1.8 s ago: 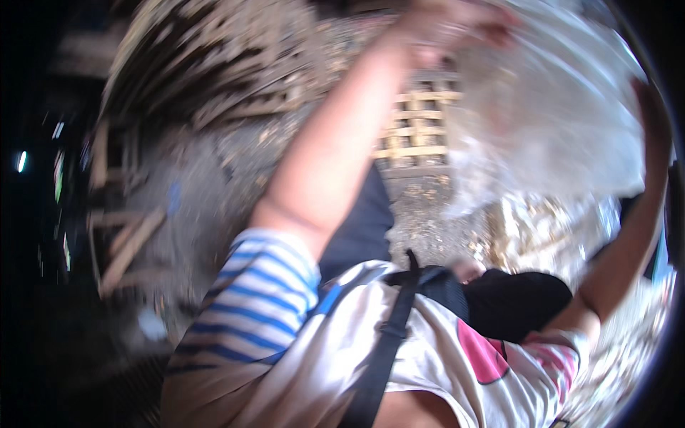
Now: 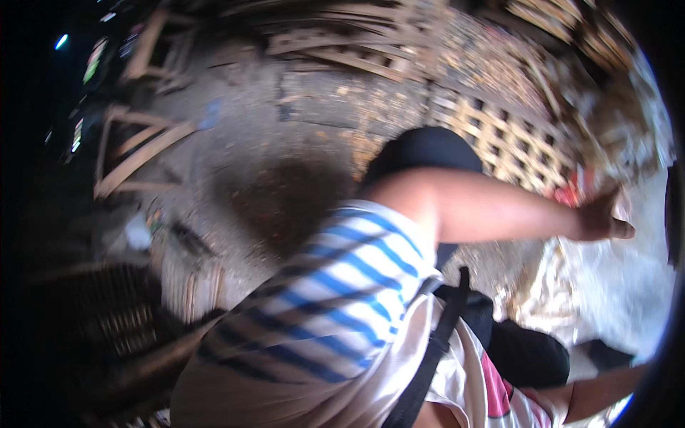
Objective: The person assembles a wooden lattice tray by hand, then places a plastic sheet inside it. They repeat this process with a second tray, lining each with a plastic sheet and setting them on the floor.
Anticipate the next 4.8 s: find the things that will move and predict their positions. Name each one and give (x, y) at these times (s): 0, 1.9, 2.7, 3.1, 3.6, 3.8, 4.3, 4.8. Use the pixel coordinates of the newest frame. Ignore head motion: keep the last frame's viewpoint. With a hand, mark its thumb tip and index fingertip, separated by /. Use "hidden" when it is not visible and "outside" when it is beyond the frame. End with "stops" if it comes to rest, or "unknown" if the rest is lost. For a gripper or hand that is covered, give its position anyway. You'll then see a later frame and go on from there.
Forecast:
clear plastic sheet: (619, 273) (497, 157) (491, 161) (486, 161) (487, 162) (490, 160) (489, 158) (495, 157)
red plastic bag: (570, 190) (570, 190) (570, 190) (586, 192) (593, 219) (592, 218) (584, 216) (584, 216)
left hand: (605, 272)/(608, 260) (445, 187)/(441, 186) (427, 162)/(424, 132) (420, 157)/(414, 130) (419, 159)/(415, 131) (430, 166)/(423, 139) (427, 166)/(421, 140) unknown

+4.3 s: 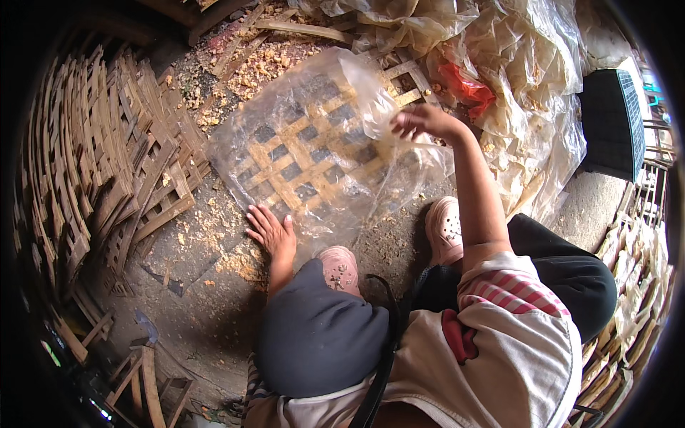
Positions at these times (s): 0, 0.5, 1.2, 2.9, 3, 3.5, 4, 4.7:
woven wooden lattice tray: (72, 144) (72, 144) (72, 144) hidden hidden (177, 359) (186, 324) (190, 308)
right hand: (397, 118)/(393, 125) (430, 104)/(426, 101) (414, 95)/(413, 73) (370, 44)/(357, 33) (348, 48)/(335, 40) (240, 195)/(226, 182) (161, 280)/(131, 249) (117, 287)/(102, 264)

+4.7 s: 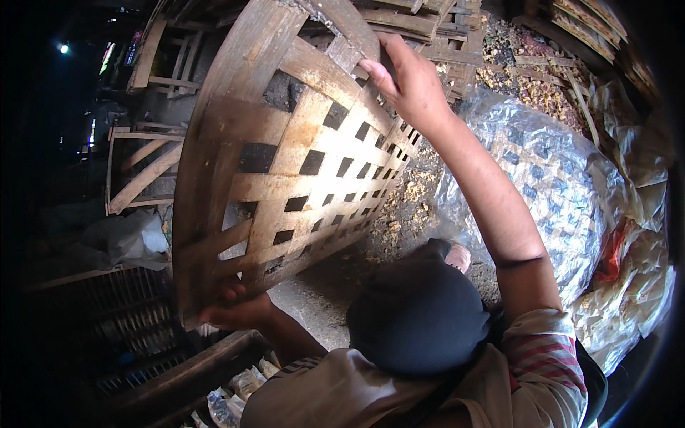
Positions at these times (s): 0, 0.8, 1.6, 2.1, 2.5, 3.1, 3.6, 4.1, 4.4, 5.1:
woven wooden lattice tray: (305, 155) (303, 161) (296, 163) (293, 163) (295, 162) (298, 163) (305, 161) (305, 161) (300, 162) (294, 163)
left hand: (195, 322)/(220, 289) (197, 326)/(217, 291) (192, 324)/(217, 298) (192, 326)/(219, 300) (192, 324)/(213, 296) (196, 332)/(224, 304) (197, 332)/(224, 302) (196, 330)/(227, 302) (194, 332)/(225, 303) (191, 329)/(215, 296)
right hand: (358, 65)/(369, 36) (392, 92)/(378, 43) (373, 88)/(384, 61) (390, 99)/(381, 56) (415, 101)/(415, 92) (389, 96)/(399, 100) (403, 96)/(416, 82) (385, 91)/(401, 72) (390, 94)/(398, 72) (395, 95)/(414, 83)

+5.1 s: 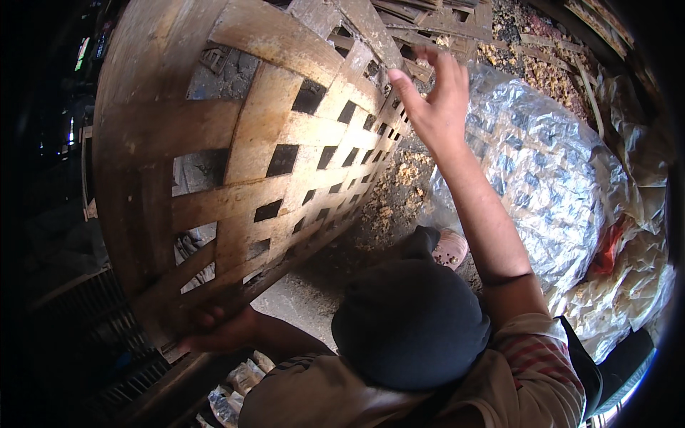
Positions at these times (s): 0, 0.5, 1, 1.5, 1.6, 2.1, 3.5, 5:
woven wooden lattice tray: (273, 146) (276, 144) (279, 142) (279, 144) (279, 145) (284, 145) (284, 148) (290, 137)
left hand: (176, 353)/(195, 313) (179, 353)/(205, 320) (179, 351)/(204, 317) (189, 363)/(193, 318) (191, 364)/(191, 313) (198, 369)/(199, 321) (183, 358)/(206, 322) (168, 339)/(191, 316)
right hand: (392, 67)/(416, 54) (374, 65)/(396, 36) (403, 76)/(412, 51) (386, 69)/(388, 76) (388, 68)/(390, 74) (380, 70)/(379, 71) (403, 78)/(402, 79) (392, 81)/(409, 69)

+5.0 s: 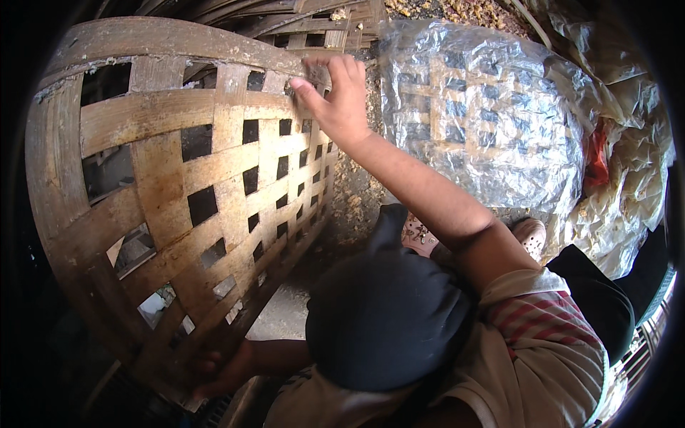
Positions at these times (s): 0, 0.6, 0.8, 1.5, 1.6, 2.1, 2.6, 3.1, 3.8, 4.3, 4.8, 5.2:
left hand: (192, 393)/(202, 365) (192, 395)/(203, 361) (195, 398)/(206, 359) (187, 395)/(199, 365) (187, 396)/(200, 367) (189, 397)/(187, 367) (188, 395)/(188, 363) (191, 398)/(182, 363) (192, 397)/(180, 365) (186, 393)/(191, 362) (186, 396)/(172, 359) (188, 396)/(165, 358)
right hand: (296, 76)/(310, 57) (293, 79)/(294, 56) (307, 82)/(297, 55) (293, 78)/(302, 57) (295, 79)/(302, 63) (329, 78)/(316, 58) (307, 93)/(327, 81) (315, 88)/(327, 86) (319, 82)/(336, 70) (351, 77)/(356, 64) (316, 112)/(311, 88) (317, 112)/(311, 89)

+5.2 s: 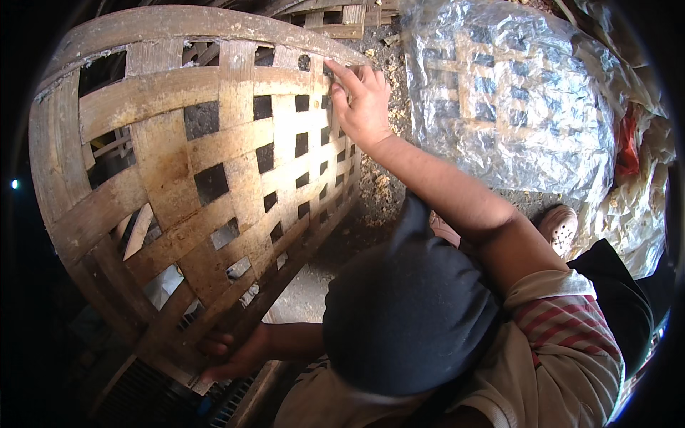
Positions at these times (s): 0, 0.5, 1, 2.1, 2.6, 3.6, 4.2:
woven wooden lattice tray: (225, 153) (224, 153) (228, 159) (228, 177) (225, 196) (223, 208) (224, 211)
left hand: (200, 381)/(180, 343) (201, 379)/(204, 346) (197, 380)/(209, 349) (180, 361)/(174, 334) (185, 341)/(189, 317) (194, 338)/(201, 315) (187, 336)/(190, 324)
right hand: (338, 89)/(330, 66) (330, 84)/(339, 66) (331, 95)/(330, 74) (377, 132)/(369, 116) (370, 163)/(357, 153) (329, 172)/(326, 178) (350, 166)/(350, 162)

